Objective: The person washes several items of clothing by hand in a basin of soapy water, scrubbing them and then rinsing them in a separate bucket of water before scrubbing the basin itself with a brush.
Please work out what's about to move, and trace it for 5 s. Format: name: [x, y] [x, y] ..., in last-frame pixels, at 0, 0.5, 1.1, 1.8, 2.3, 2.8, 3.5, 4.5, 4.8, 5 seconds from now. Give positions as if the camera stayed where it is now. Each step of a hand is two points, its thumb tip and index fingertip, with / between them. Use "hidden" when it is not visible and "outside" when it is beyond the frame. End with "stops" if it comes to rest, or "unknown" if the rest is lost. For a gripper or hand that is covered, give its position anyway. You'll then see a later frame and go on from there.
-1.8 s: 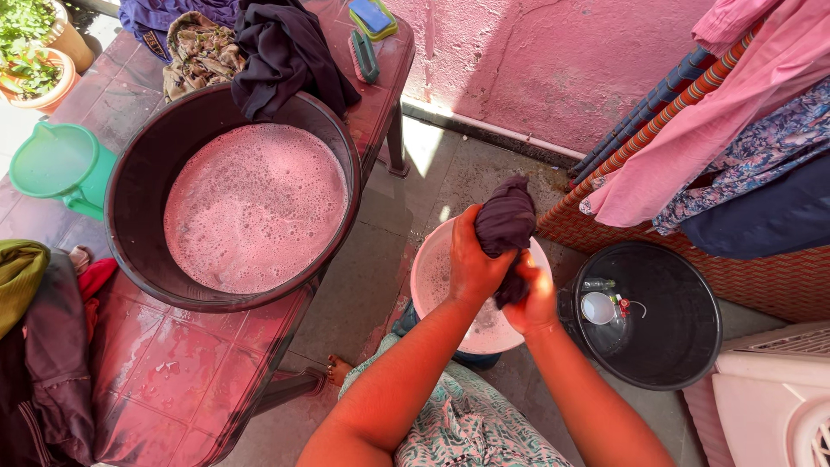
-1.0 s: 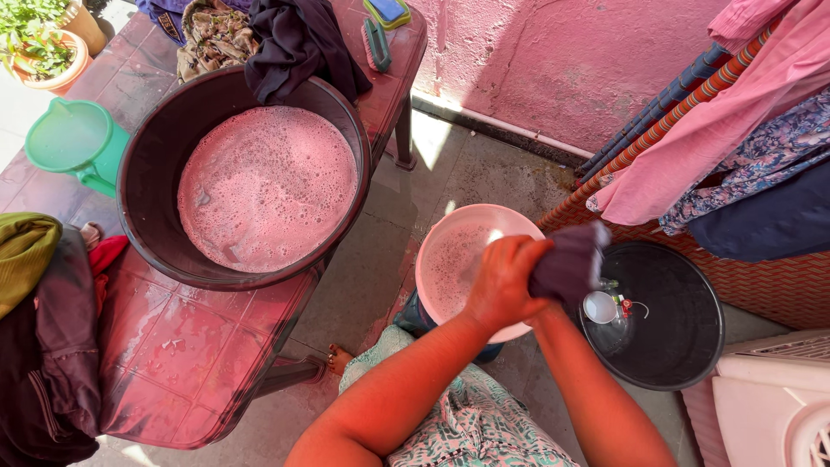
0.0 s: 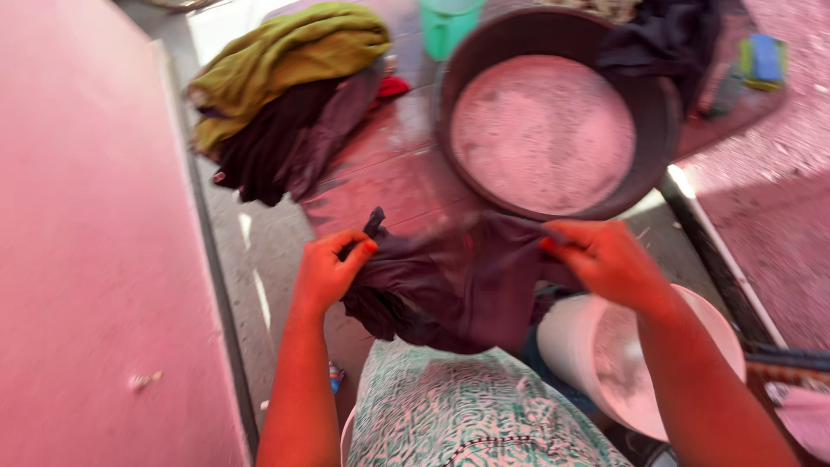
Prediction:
dark purple garment: [454, 283] [310, 281] [171, 139] [314, 99] [292, 105] [265, 84] stops
dark navy trousers: [664, 42] [664, 42] [664, 42] [664, 42] [664, 42] [664, 42] [679, 52] [663, 22] [653, 3] [574, 92]
left hand: [377, 249]/[367, 242] [205, 267]/[194, 257] [226, 251]/[181, 237] [354, 180]/[318, 148] [337, 73]/[319, 63] outside [497, 165]/[500, 145] [544, 160]/[544, 110] [507, 102]/[511, 84] [451, 92]/[452, 88]
right hand: [550, 262]/[532, 245] [285, 238]/[277, 235] [109, 46]/[106, 59] [364, 107]/[364, 57] [445, 111]/[433, 101] [518, 115]/[505, 109] [661, 96]/[726, 65] unknown

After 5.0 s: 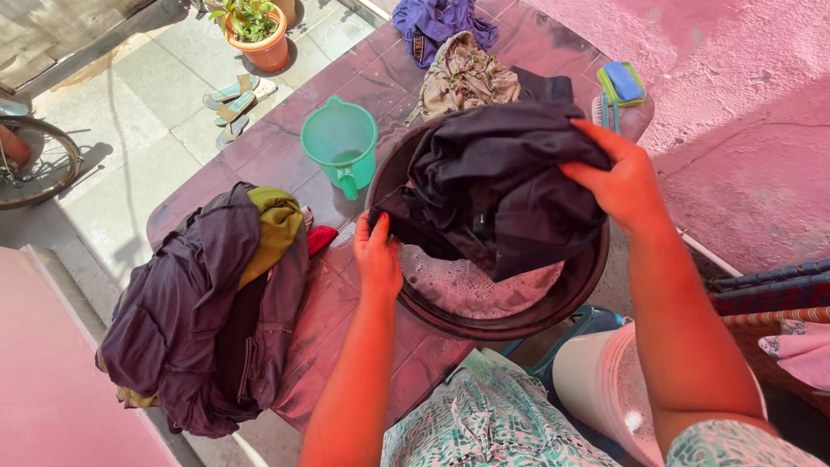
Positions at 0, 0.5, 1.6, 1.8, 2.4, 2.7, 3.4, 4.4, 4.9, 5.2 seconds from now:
dark navy trousers: [499, 184] [503, 204] [508, 190] [511, 200] [476, 216] [476, 205] [487, 203] [478, 210] [477, 218] [489, 194]
left hand: [382, 215]/[381, 210] [431, 221]/[412, 222] [451, 263]/[446, 236] [432, 248]/[441, 239] [437, 219]/[445, 209] [408, 187]/[420, 175] [469, 269]/[453, 200] [447, 262]/[453, 209] [420, 206]/[419, 195] [422, 151]/[422, 137]
right hand: [567, 171]/[576, 125] [536, 221]/[535, 199] [585, 149]/[595, 116] [575, 197]/[582, 155] [462, 276]/[478, 221] [524, 211]/[513, 182] [500, 256]/[498, 196] [491, 257]/[492, 204] [536, 239]/[516, 199] [573, 172]/[559, 146]

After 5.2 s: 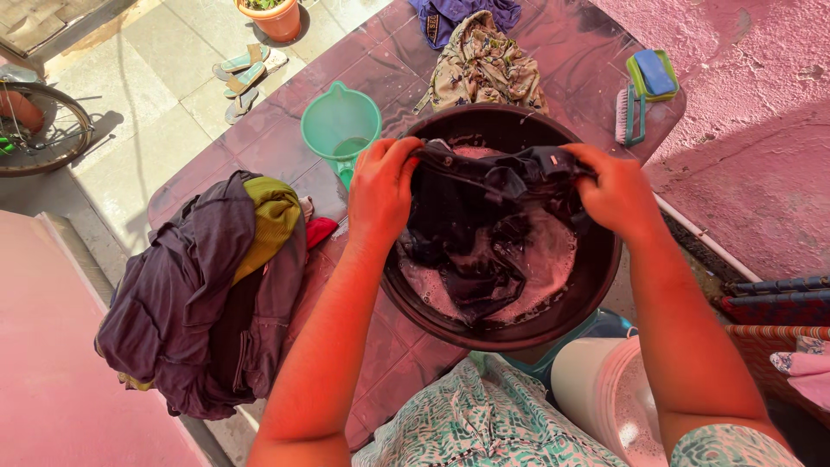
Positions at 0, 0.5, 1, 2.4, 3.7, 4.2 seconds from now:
dark navy trousers: [482, 214] [491, 210] [484, 233] [517, 169] [488, 226] [467, 226]
left hand: [414, 157]/[414, 142] [451, 162]/[441, 153] [489, 228]/[473, 176] [489, 174]/[466, 101] [464, 209]/[452, 213] [481, 199]/[478, 200]
right hand: [580, 179]/[567, 149] [573, 150]/[573, 138] [492, 206]/[500, 177] [591, 158]/[609, 131] [519, 211]/[525, 198] [473, 240]/[496, 196]

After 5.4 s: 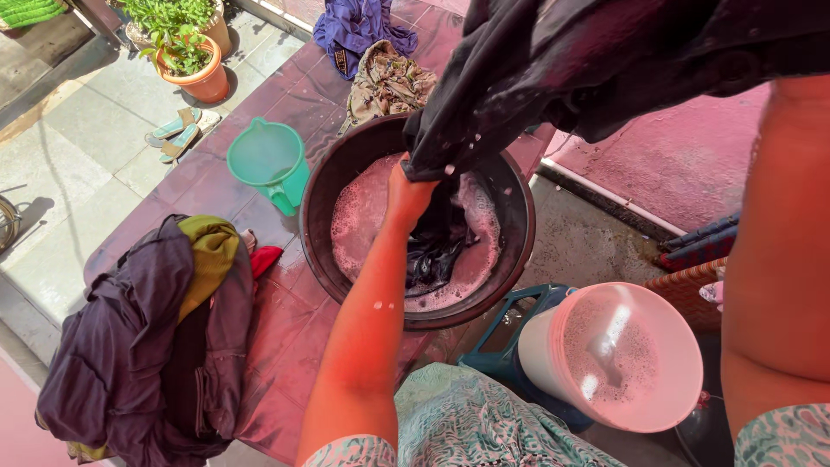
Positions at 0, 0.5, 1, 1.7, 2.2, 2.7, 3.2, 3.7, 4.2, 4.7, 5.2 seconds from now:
dark navy trousers: [519, 84] [552, 173] [811, 228] [767, 315] [625, 338] [581, 325] [593, 335] [606, 346] [743, 349] [597, 335] [571, 308]
left hand: [442, 175]/[434, 158] [427, 64]/[426, 40] [733, 103]/[739, 78] [616, 297]/[635, 251] [597, 317]/[594, 285] [580, 353]/[599, 329] [547, 348]/[553, 337] [570, 337]/[586, 332] [673, 324]/[715, 296] [561, 347]/[576, 321] [542, 343]/[542, 337]

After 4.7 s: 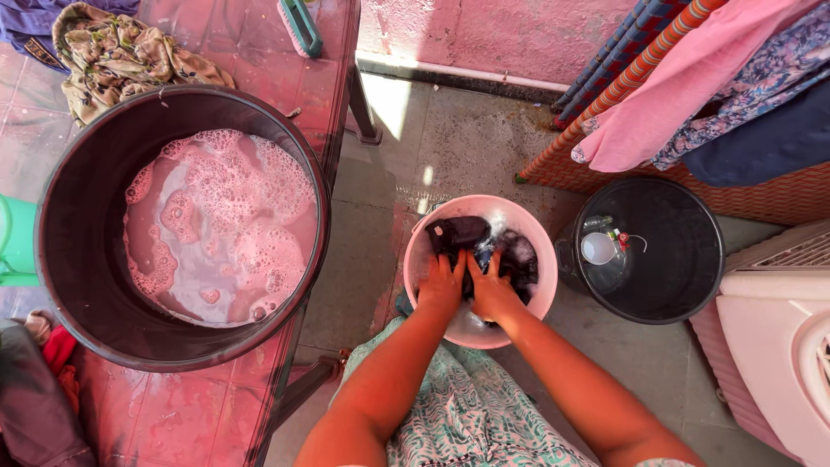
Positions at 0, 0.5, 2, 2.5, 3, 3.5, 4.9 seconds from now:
dark navy trousers: [482, 257] [460, 235] [506, 273] [500, 265] [646, 184] [649, 203] [491, 265]
left hand: [455, 282]/[462, 250] [447, 279]/[448, 271] [482, 244]/[477, 241] [456, 294]/[456, 235] [500, 290]/[501, 202] [473, 202]/[464, 194] [438, 290]/[455, 253]
right hand: [483, 308]/[471, 251] [473, 288]/[471, 256] [534, 271]/[536, 223] [536, 253]/[543, 226] [769, 267]/outside [766, 265]/[826, 231] [477, 299]/[456, 273]

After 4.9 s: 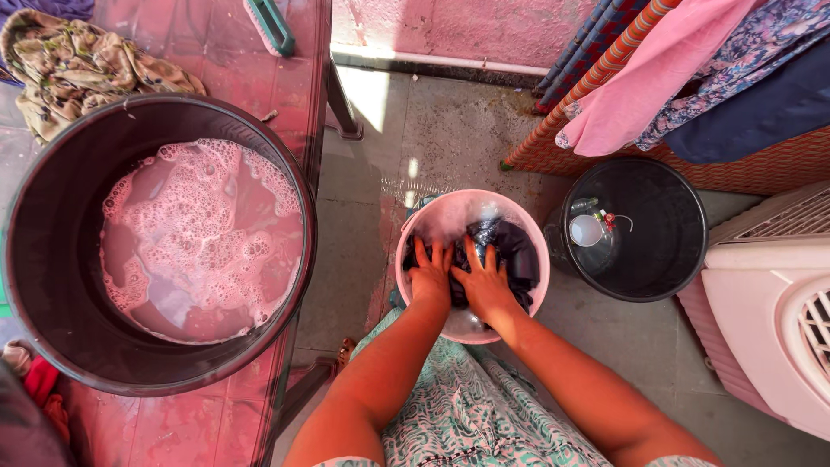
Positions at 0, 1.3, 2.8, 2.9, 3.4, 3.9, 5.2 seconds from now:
dark navy trousers: [486, 257] [531, 241] [478, 297] [490, 298] [551, 202] [494, 200] [472, 233]
left hand: [435, 286]/[449, 247] [551, 280]/[540, 184] [530, 210]/[532, 190] [528, 213]/[525, 204] [558, 268]/[505, 158] [525, 219]/[513, 169] [415, 159]/[419, 170]
right hand: [475, 292]/[452, 268] [552, 259]/[576, 203] [457, 237]/[461, 220] [455, 231]/[462, 212] [522, 201]/[523, 174] [585, 268]/[575, 159] [528, 203]/[492, 190]

